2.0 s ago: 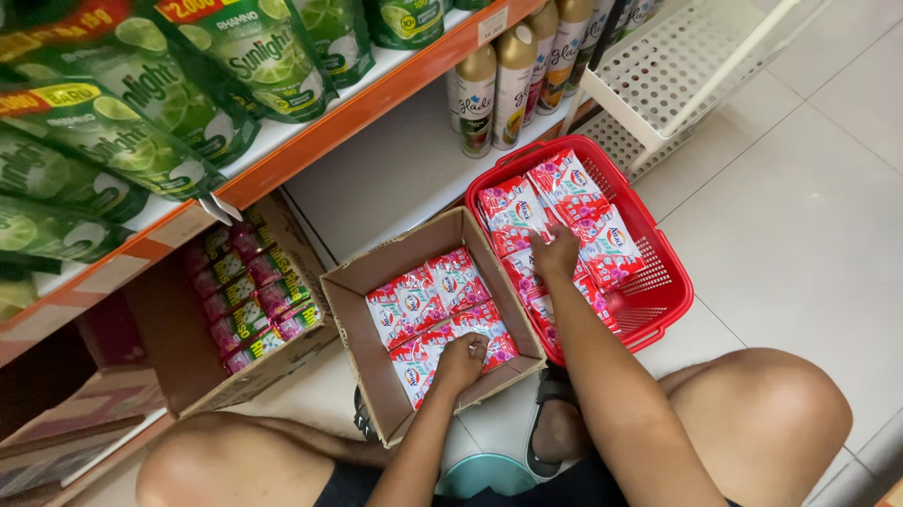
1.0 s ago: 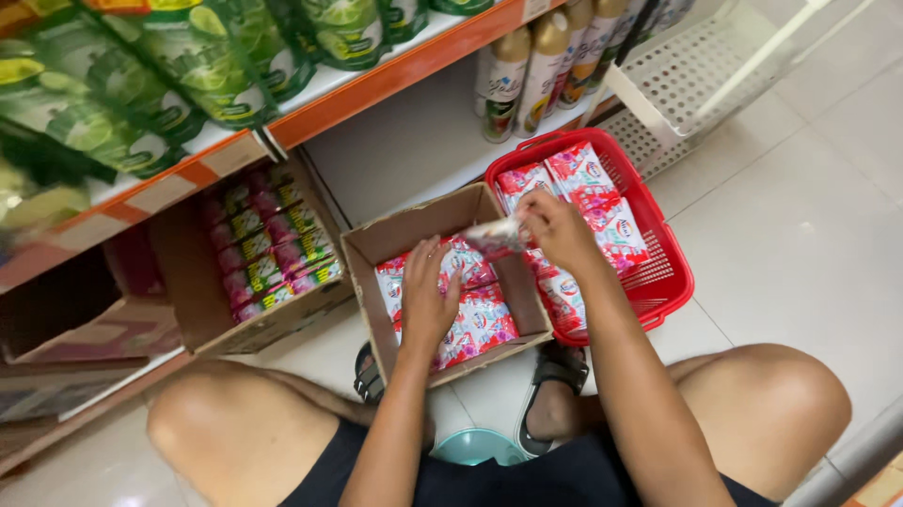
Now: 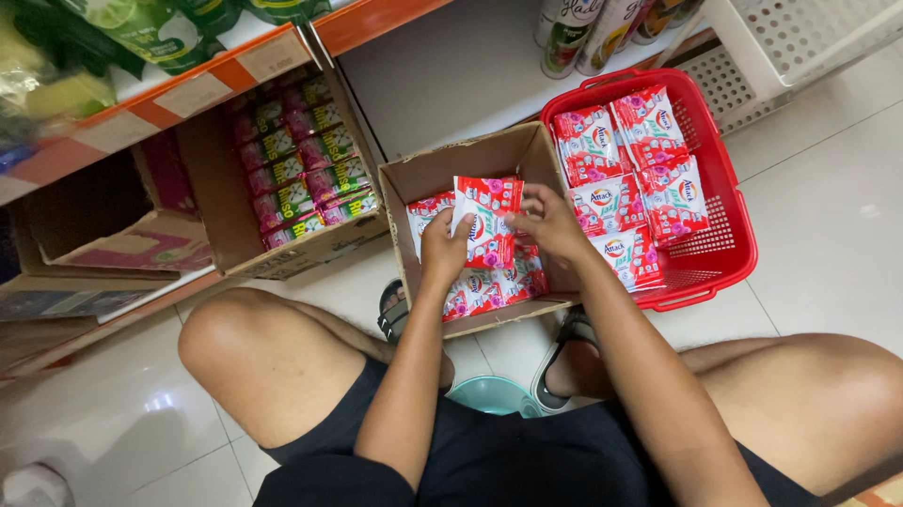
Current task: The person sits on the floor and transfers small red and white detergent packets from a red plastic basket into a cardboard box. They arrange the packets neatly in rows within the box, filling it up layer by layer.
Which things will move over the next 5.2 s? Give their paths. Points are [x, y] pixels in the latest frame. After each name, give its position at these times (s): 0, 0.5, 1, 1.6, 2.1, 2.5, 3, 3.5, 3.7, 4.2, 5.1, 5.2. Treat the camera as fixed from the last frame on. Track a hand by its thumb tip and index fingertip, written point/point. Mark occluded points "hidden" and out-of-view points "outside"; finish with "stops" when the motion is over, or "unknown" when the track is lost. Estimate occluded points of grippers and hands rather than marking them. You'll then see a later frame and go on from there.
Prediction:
red and white detergent packet: [487, 221] [472, 238] [459, 258] [459, 287] [452, 292] [458, 288] [450, 273] [445, 275] [444, 273] [445, 285] stops
left hand: [472, 219]/[474, 215] [466, 240]/[444, 214] [458, 242]/[456, 230] [444, 261]/[441, 255] [435, 270]/[438, 261] [440, 266]/[442, 263] [461, 276]/[470, 256] [470, 299]/[464, 291] [473, 296]/[465, 290] [519, 275]/[516, 272] [541, 290]/[541, 291] [539, 290]/[541, 291]
right hand: [506, 217]/[520, 189] [506, 226]/[506, 200] [545, 202]/[565, 171] [546, 198]/[563, 170] [546, 196]/[561, 169] [545, 197]/[560, 169] [546, 199]/[561, 169] [546, 199]/[559, 171] [547, 198]/[561, 173] [557, 179]/[569, 174] [651, 162]/[639, 168] [647, 160]/[638, 165]

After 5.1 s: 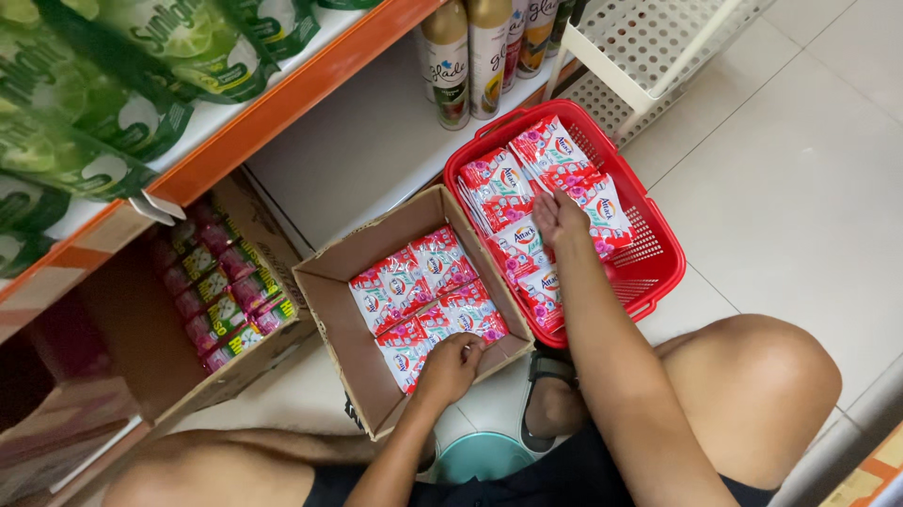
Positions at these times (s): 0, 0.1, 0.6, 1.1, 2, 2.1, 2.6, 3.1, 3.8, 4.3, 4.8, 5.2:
red and white detergent packet: [553, 154] [552, 156] [564, 157] [426, 258] [481, 321] [481, 322] [475, 321] [482, 319] [470, 307] [488, 315] stops
left hand: [482, 349]/[484, 347] [480, 348]/[484, 346] [460, 341]/[468, 335] [333, 344]/[334, 341] [318, 350]/[331, 343] [319, 349]/[330, 343] [326, 342]/[337, 341] [323, 340]/[333, 338] [324, 340]/[335, 338] [355, 327]/[349, 314] [443, 332]/[440, 319] [444, 334]/[441, 321]
right hand: [559, 191]/[553, 197] [555, 189]/[550, 195] [594, 172]/[596, 171] [430, 227]/[443, 243] [449, 312]/[453, 311] [449, 314]/[448, 315] [436, 318]/[443, 312] [444, 326]/[461, 319] [438, 329]/[438, 326] [442, 245]/[435, 229] [594, 233]/[616, 240] [612, 243]/[610, 247]

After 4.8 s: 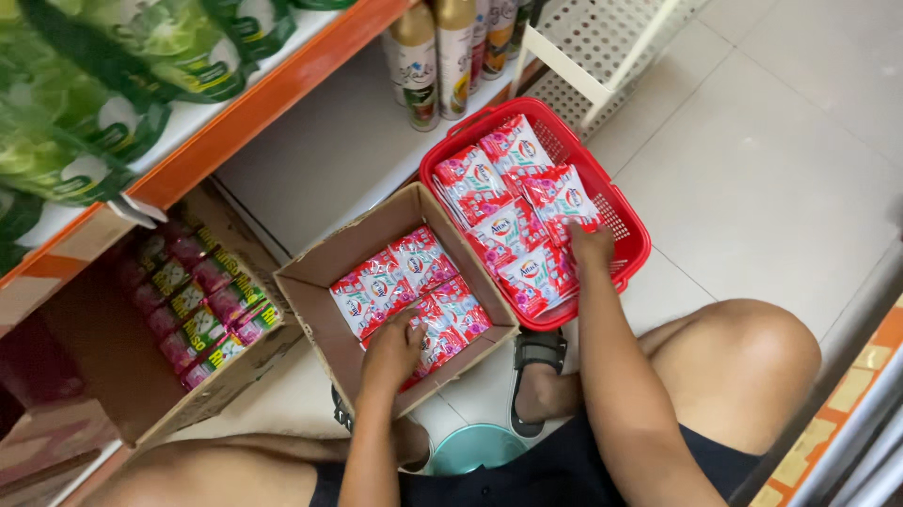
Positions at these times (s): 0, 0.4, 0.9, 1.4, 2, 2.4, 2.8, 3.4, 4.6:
red and white detergent packet: [563, 201] [564, 203] [566, 205] [523, 190] [417, 315] [415, 308] [442, 306] [458, 317] [460, 314]
left hand: [421, 326]/[417, 314] [422, 328]/[419, 317] [411, 330]/[409, 318] [402, 331]/[398, 316] [417, 325]/[412, 319] [401, 312]/[392, 307] [438, 307]/[425, 304] [460, 315]/[445, 314] [465, 309]/[461, 301]
right hand: [558, 223]/[579, 228] [576, 230]/[574, 235] [576, 234]/[577, 237] [556, 199]/[560, 176] [422, 291]/[409, 274] [450, 256]/[455, 228] [454, 249]/[461, 225] [447, 247]/[456, 223] [446, 249]/[457, 225]

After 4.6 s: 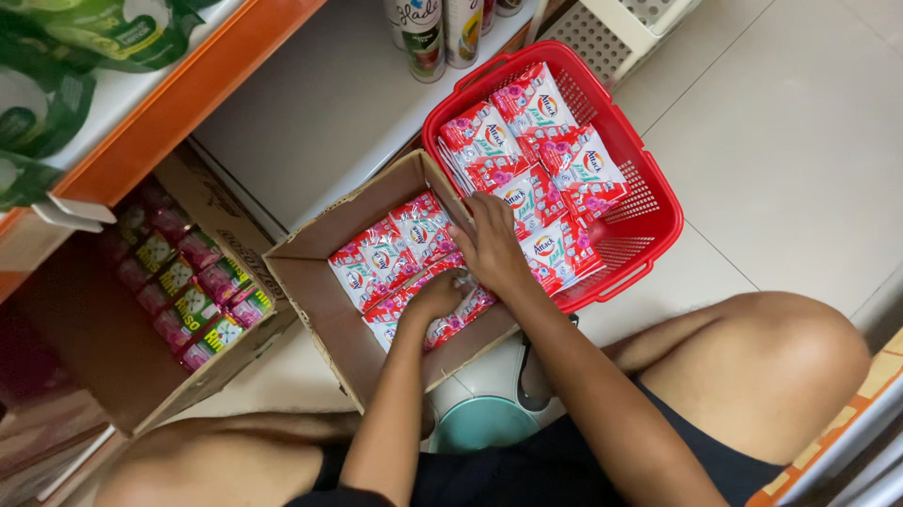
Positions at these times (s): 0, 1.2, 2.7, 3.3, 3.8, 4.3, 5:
red and white detergent packet: [528, 201] [528, 201] [513, 203] [427, 272] [410, 287] [402, 252] [361, 268]
left hand: [471, 289]/[467, 278] [447, 321]/[450, 312] [442, 318]/[446, 309] [400, 297]/[391, 282] [376, 310]/[365, 298] [300, 349]/[290, 349] [289, 334]/[293, 316]
right hand: [451, 229]/[464, 201] [532, 215]/[535, 232] [539, 192]/[572, 157] [435, 242]/[433, 232] [417, 287]/[422, 273] [412, 250]/[419, 235] [357, 279]/[371, 258]

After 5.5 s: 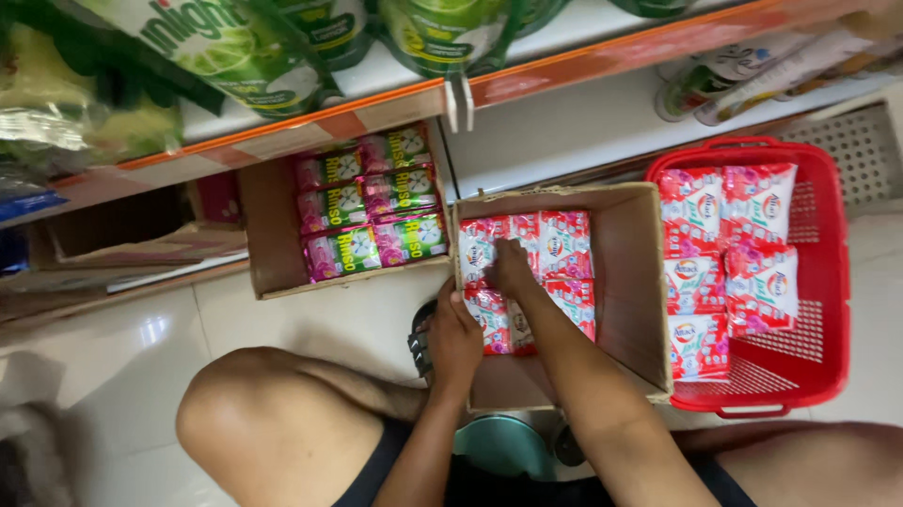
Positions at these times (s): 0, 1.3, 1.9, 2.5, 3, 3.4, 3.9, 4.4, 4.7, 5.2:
red and white detergent packet: [762, 287] [776, 296] [820, 294] [590, 341] [550, 304] [576, 286] [546, 260] [528, 250] stops
left hand: [455, 292]/[456, 275] [556, 341]/[565, 332] [553, 335]/[563, 326] [584, 354]/[573, 324] [547, 327]/[532, 307] [518, 322]/[522, 308] [470, 316]/[473, 284] [470, 317]/[479, 292] stops
right hand: [486, 273]/[496, 247] [767, 315]/[752, 331] [849, 327]/[852, 336] [622, 328]/[619, 301] [586, 303]/[587, 284] [596, 292]/[600, 267] [575, 256]/[575, 244] [543, 248]/[541, 240] [538, 240]/[540, 237] [537, 248]/[548, 237]

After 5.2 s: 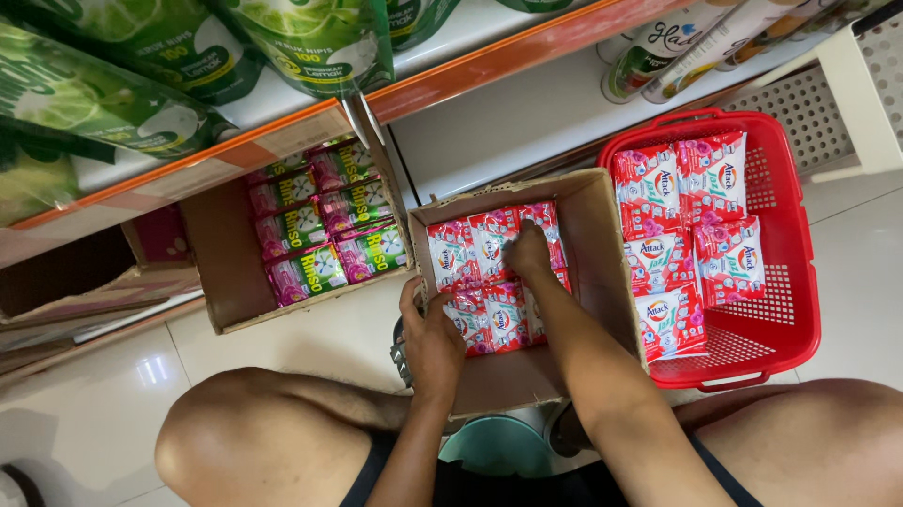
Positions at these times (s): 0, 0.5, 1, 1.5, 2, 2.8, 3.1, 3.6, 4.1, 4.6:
red and white detergent packet: [648, 189] [648, 189] [648, 189] [648, 189] [648, 189] [646, 195] [673, 199] [624, 269] [547, 358] [526, 295]
left hand: [442, 319]/[452, 301] [444, 319]/[454, 301] [444, 319]/[455, 303] [492, 339]/[507, 318] [535, 360]/[546, 349] [517, 346]/[526, 337] [522, 348]/[532, 338] [513, 355]/[524, 340] [537, 375]/[512, 321] [517, 314]/[514, 312]
right hand: [508, 246]/[518, 233] [485, 268]/[486, 231] [490, 266]/[494, 242] [652, 263]/[656, 237] [647, 275]/[658, 259] [632, 241]/[632, 231] [694, 248]/[698, 235] [672, 285]/[682, 278] [564, 393]/[551, 325] [602, 285]/[614, 251]

